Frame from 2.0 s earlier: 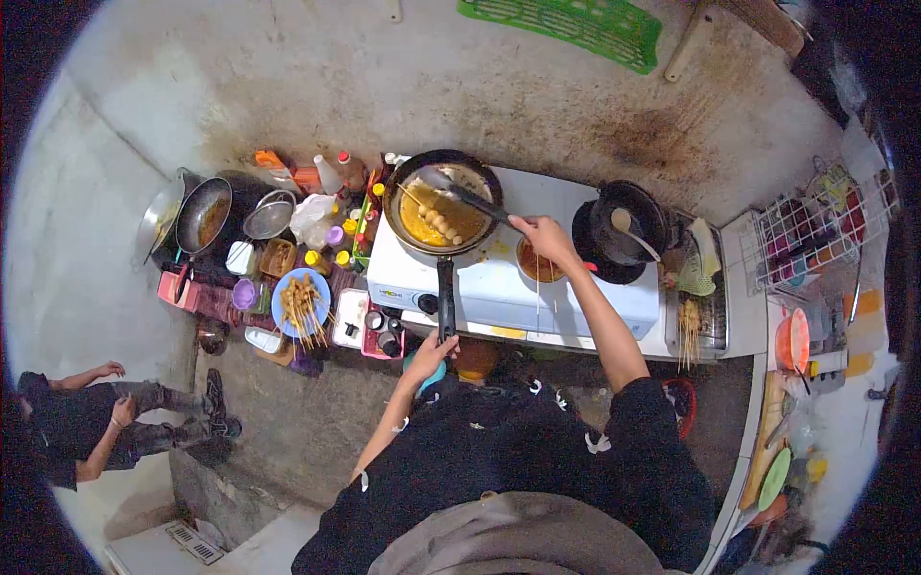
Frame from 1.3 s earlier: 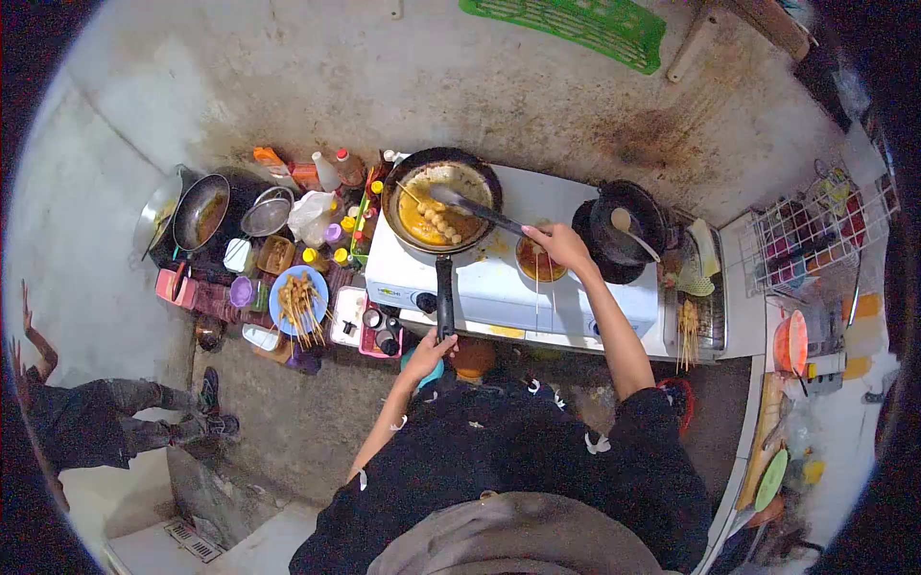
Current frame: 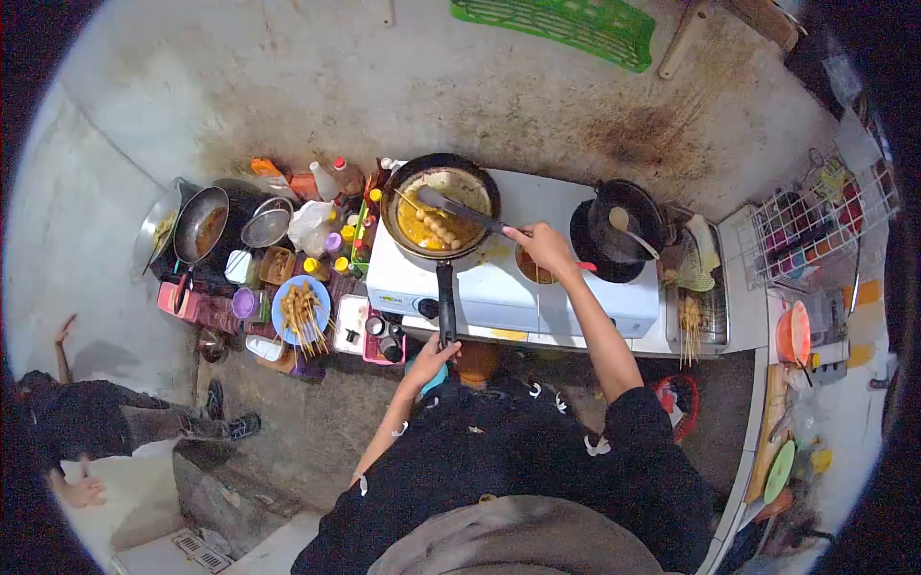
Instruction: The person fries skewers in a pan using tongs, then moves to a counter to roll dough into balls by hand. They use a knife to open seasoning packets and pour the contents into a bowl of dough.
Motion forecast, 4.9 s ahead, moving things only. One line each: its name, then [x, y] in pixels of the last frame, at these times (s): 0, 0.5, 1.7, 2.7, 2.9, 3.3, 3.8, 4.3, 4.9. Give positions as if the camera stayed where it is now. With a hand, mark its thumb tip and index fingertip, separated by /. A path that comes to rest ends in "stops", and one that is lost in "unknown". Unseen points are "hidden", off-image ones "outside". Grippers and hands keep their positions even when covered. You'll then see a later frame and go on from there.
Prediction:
black tongs with red end: [473, 216] [493, 207] [482, 218] [478, 214] [476, 203] [470, 211] [472, 212] [472, 217] [486, 202]
left hand: [459, 344]/[454, 340] [447, 321]/[416, 285] [457, 349]/[437, 309] stops

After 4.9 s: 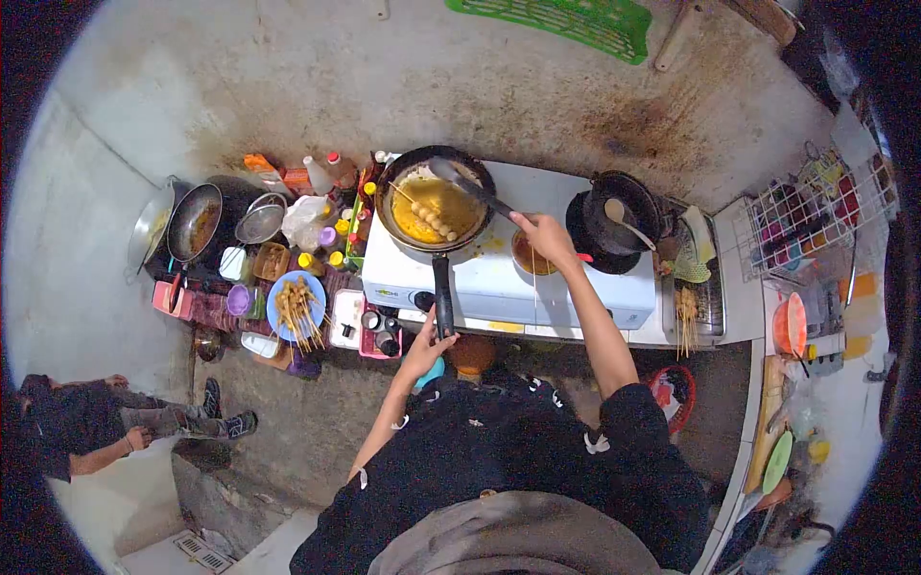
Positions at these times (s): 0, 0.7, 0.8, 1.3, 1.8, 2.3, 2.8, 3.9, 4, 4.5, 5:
black tongs with red end: [482, 194] [479, 214] [489, 205] [486, 212] [466, 195] [435, 196] [504, 216] [456, 205] [477, 202] [487, 189] [479, 203]
egg-coated meatball skewers: [429, 217] [429, 217] [429, 217] [429, 217] [429, 217] [426, 220] [432, 220] [431, 207] [429, 197] [432, 200] [432, 204]
left hand: [453, 339]/[432, 303] [453, 339]/[434, 304] [452, 339]/[433, 303] [453, 338]/[434, 304] [453, 339]/[439, 309] [453, 338]/[440, 311] [454, 338]/[441, 311] [456, 339]/[445, 313] stops
right hand: [513, 219]/[521, 227] [516, 229]/[523, 236] [523, 226]/[530, 234] [528, 226]/[538, 233] [487, 209]/[510, 202] [455, 207]/[474, 192] [529, 231]/[547, 214] [480, 224]/[495, 210] [500, 223]/[517, 208] [506, 209]/[522, 193] [500, 224]/[522, 219]

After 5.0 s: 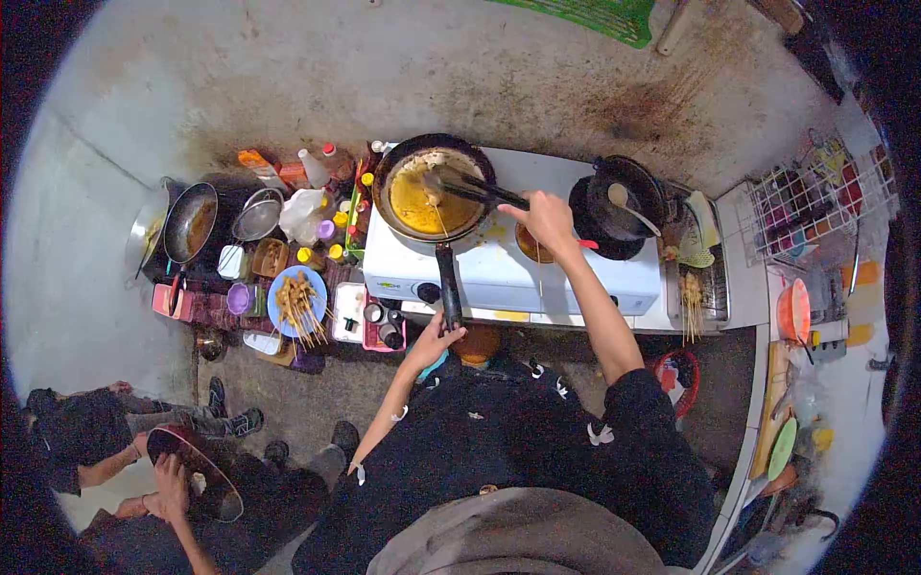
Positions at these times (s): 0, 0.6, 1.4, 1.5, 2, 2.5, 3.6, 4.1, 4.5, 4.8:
black tongs with red end: [482, 191] [474, 192] [474, 192] [476, 192] [476, 196] [473, 197] [461, 195] [464, 196] [460, 184] [471, 194]
right hand: [504, 212]/[526, 207] [508, 208]/[522, 223] [492, 201]/[510, 192] [496, 200]/[517, 193] [513, 214]/[526, 219] [505, 216]/[519, 226] [497, 214]/[508, 224] [501, 218]/[511, 222] stops

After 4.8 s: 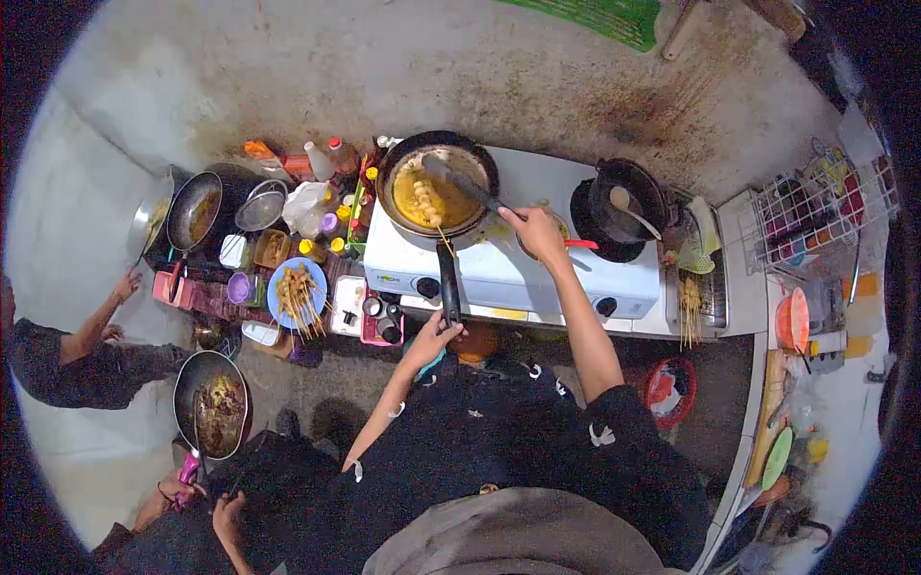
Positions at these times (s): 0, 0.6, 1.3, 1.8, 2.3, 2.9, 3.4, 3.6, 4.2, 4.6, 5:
black tongs with red end: [473, 190] [475, 200] [486, 204] [490, 200] [486, 196] [489, 197] [473, 192] [470, 180] [466, 181] [462, 181] [481, 196]
right hand: [502, 210]/[513, 215] [515, 223]/[520, 231] [525, 218]/[538, 226] [529, 208]/[543, 222] [530, 208]/[542, 217] [522, 208]/[536, 216] [511, 209]/[524, 222] [507, 207]/[513, 216] [500, 207]/[508, 212] [498, 210]/[504, 216] [520, 217]/[529, 220]

